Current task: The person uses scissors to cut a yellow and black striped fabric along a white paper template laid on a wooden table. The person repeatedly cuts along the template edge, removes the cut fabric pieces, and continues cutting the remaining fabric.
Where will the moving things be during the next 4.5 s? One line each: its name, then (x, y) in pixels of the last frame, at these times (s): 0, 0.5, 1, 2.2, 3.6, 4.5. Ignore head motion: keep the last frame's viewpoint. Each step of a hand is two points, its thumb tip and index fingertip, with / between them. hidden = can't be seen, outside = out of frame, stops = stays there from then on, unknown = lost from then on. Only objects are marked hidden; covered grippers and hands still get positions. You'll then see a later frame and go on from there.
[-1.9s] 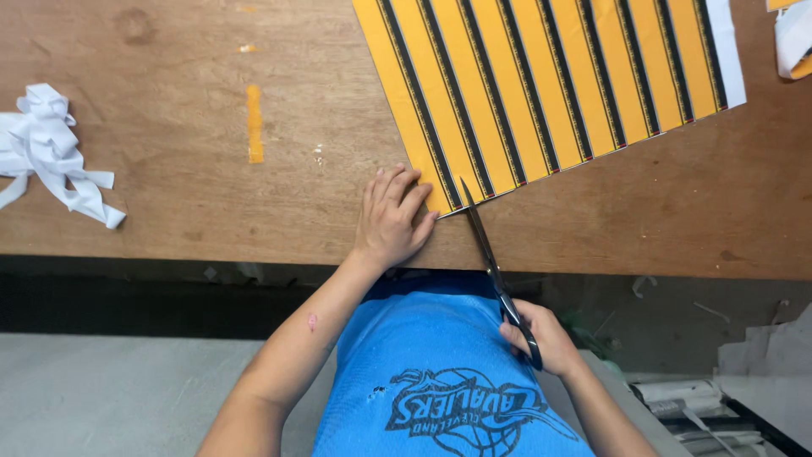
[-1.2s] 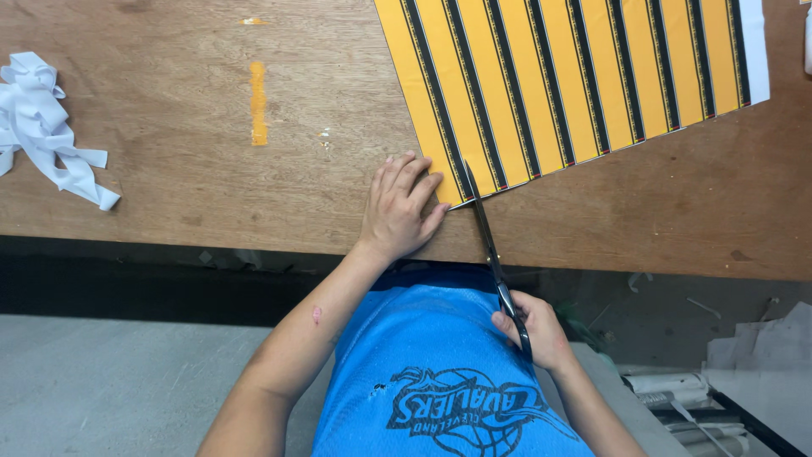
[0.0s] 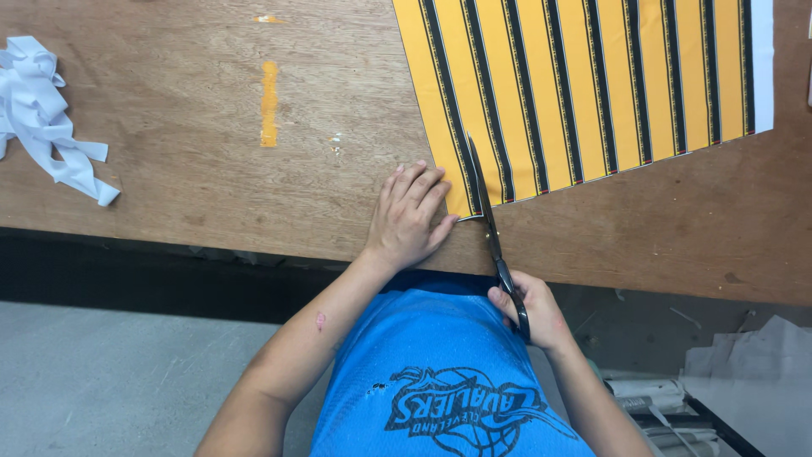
large black scissors: (492, 237) (495, 239) (482, 196) (472, 148) (466, 121) (454, 64)
left hand: (453, 218)/(446, 183) (454, 217)/(446, 182) (454, 220)/(445, 185) (452, 217)/(444, 182) (439, 91)/(414, 15) (436, 82)/(412, 15)
right hand: (489, 292)/(501, 302) (487, 294)/(503, 307) (482, 250)/(491, 268) (468, 194)/(478, 217) (456, 168)/(470, 191) (447, 114)/(458, 139)

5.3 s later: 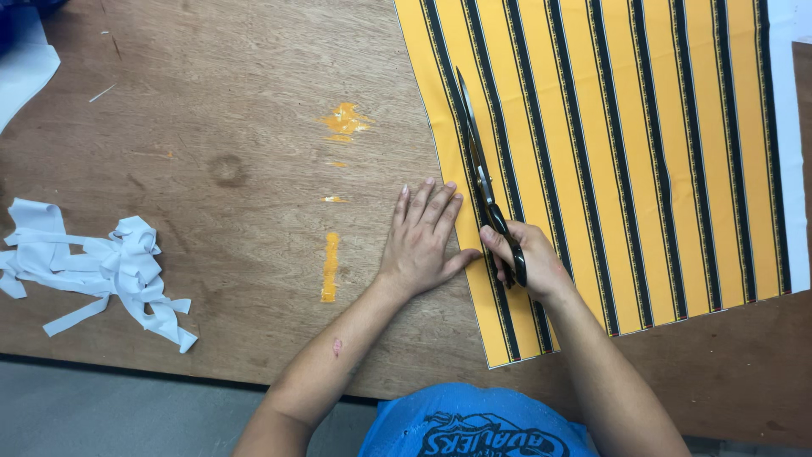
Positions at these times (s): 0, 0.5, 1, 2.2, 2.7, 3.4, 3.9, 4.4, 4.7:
large black scissors: (483, 182) (482, 181) (484, 170) (481, 129) (477, 112) (472, 102) (467, 75) (463, 59) (463, 60)
left hand: (477, 255)/(454, 196) (475, 251)/(455, 192) (448, 105)/(426, 33) (450, 111)/(425, 35) (446, 129)/(427, 34) (447, 124)/(425, 31) stops
right hand: (483, 229)/(493, 253) (476, 231)/(486, 250) (478, 210)/(492, 236) (477, 173)/(487, 200) (473, 153)/(486, 183) (463, 155)/(482, 179) (461, 114)/(477, 148) (457, 97)/(473, 132) (451, 108)/(471, 136)

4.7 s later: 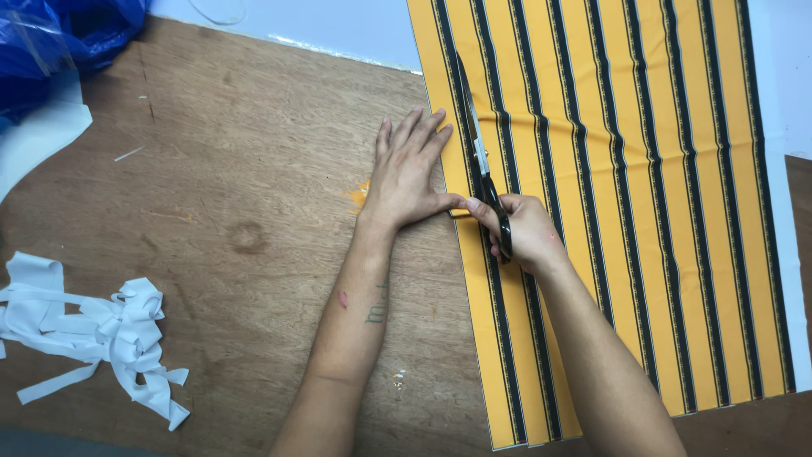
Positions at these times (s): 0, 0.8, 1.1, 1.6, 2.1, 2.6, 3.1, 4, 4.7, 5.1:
large black scissors: (482, 159) (480, 111) (479, 109) (475, 71) (474, 69) (468, 28) (466, 22) (740, 444) outside (724, 449)
yellow and black fabric strip: (469, 212) (469, 212) (469, 212) (469, 212) (469, 212) (469, 212) (469, 212) (450, 309) (613, 424) hidden
left hand: (463, 213)/(447, 126) (463, 208)/(449, 123) (464, 206)/(450, 121) (463, 211)/(450, 121) (461, 211)/(448, 120) (462, 209)/(449, 118) (464, 211)/(450, 120) (455, 366)/(458, 358) (636, 442)/(623, 416) (637, 411)/(654, 384)
right hand: (470, 201)/(486, 227) (469, 144)/(486, 178) (470, 141)/(486, 176) (461, 99)/(479, 138) (462, 96)/(480, 135) (458, 53)/(480, 95) (460, 49)/(481, 94) (682, 442)/(674, 450) outside outside

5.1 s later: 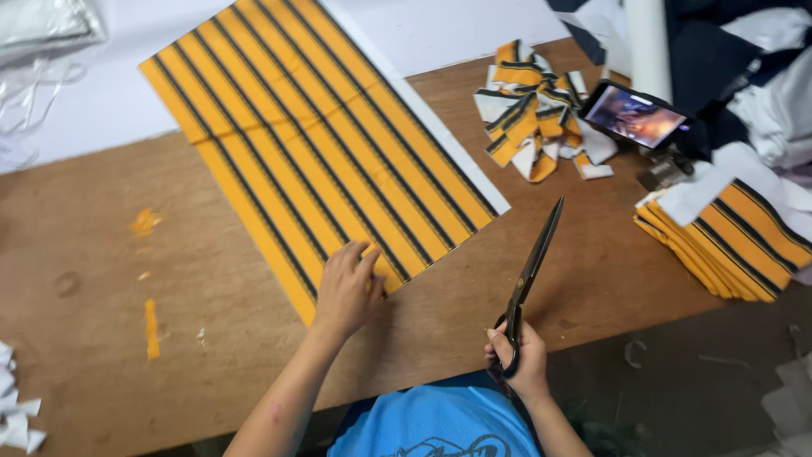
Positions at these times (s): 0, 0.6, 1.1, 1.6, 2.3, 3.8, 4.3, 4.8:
large black scissors: (521, 289) (436, 357) (466, 382) (444, 298) (457, 364) (412, 388) (389, 361) (391, 356)
yellow and black striped fabric sheet: (327, 146) (364, 168) (366, 192) (387, 195) stops
left hand: (384, 278)/(375, 248) (342, 347)/(326, 318) (334, 354)/(317, 319) stops
right hand: (493, 330)/(495, 334) (455, 418)/(470, 414) (470, 446)/(483, 436) (444, 348)/(471, 331) (463, 428)/(483, 409) (419, 441)/(441, 449) (392, 404)/(412, 412) (395, 400)/(417, 409)

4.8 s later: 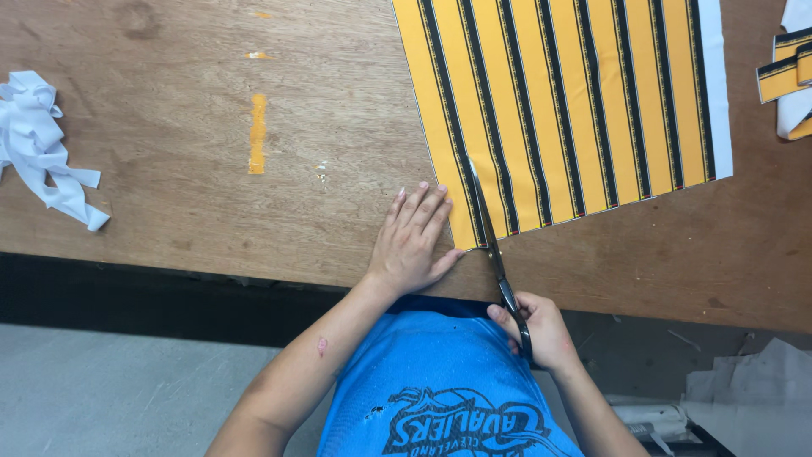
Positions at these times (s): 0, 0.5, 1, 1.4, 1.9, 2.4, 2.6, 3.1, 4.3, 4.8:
large black scissors: (497, 264) (487, 223) (486, 220) (478, 184) (475, 169) (474, 156) (472, 138) (468, 134) (452, 32) (445, 2)
left hand: (459, 253)/(446, 201) (461, 257)/(447, 203) (460, 255)/(448, 201) (460, 257)/(447, 202) (460, 252)/(447, 199) (444, 133)/(423, 59) (445, 132)/(422, 58) (442, 126)/(420, 51) (441, 120)/(419, 49) (438, 116)/(416, 41)
right hand: (492, 311)/(506, 325) (487, 275)/(493, 291) (479, 270)/(493, 285) (480, 236)/(487, 256) (469, 218)/(481, 235) (476, 204)/(481, 223) (471, 188)/(475, 207) (464, 187)/(479, 206) (450, 77)/(460, 111) (436, 51)/(451, 84)

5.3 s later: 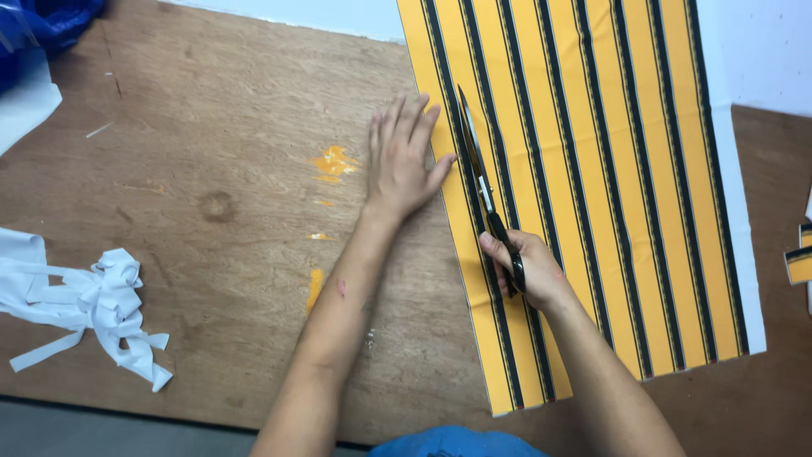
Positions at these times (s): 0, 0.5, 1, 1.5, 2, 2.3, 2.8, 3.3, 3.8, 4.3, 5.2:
large black scissors: (486, 197) (481, 166) (477, 143) (473, 121) (468, 103) (464, 73) (463, 74) (455, 26) (454, 13) outside (649, 354)
yellow and black fabric strip: (461, 184) (461, 184) (461, 184) (461, 184) (461, 184) (461, 184) (461, 184) (461, 184) (461, 184) (461, 184) (424, 140)
left hand: (454, 167)/(436, 115) (451, 154)/(431, 97) (452, 155)/(431, 98) (452, 152)/(431, 94) (451, 152)/(430, 94) (451, 152)/(431, 93) (452, 149)/(431, 91) (453, 151)/(432, 91) (452, 150)/(432, 88) (454, 149)/(431, 88) (447, 158)/(441, 146)
right hand: (483, 235)/(490, 261) (473, 206)/(487, 236) (471, 180)/(482, 213) (462, 158)/(479, 189) (462, 134)/(478, 170) (459, 102)/(476, 142) (455, 103)/(473, 139) (447, 52)/(469, 94) (445, 42)/(467, 85) (436, 13)/(461, 58) (603, 383)/(615, 405)

